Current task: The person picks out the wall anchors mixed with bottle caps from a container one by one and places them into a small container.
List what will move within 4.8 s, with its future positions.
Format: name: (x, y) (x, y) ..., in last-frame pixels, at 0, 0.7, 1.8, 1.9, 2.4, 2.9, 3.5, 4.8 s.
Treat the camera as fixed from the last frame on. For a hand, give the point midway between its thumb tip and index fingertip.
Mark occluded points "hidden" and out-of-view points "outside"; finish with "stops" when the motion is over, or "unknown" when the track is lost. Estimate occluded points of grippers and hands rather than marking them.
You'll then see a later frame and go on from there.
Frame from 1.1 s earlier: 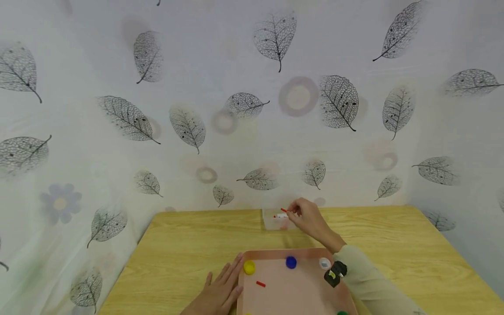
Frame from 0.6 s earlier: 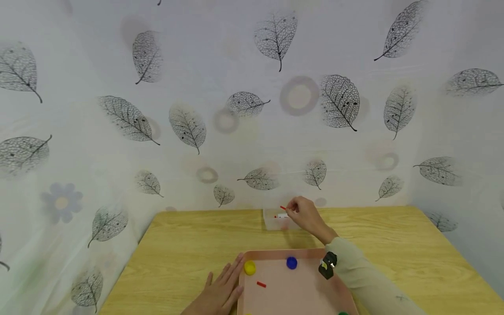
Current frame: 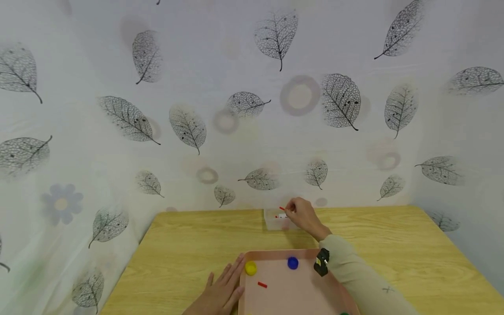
right hand: (286, 211) (287, 211) (291, 228) (291, 231) (287, 251) (271, 266) (265, 279) (265, 290)

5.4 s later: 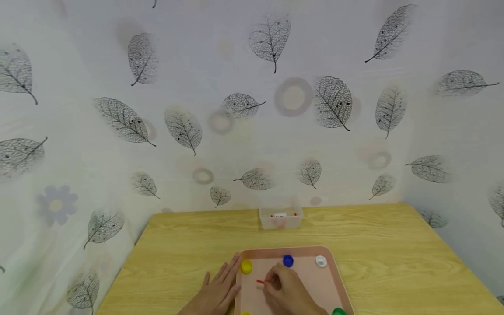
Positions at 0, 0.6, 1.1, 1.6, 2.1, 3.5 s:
red wall anchor: (261, 282) (273, 270) (278, 246) (283, 224) (284, 209) hidden
right hand: (264, 285) (277, 273) (283, 251) (288, 228) (288, 212) (282, 212)

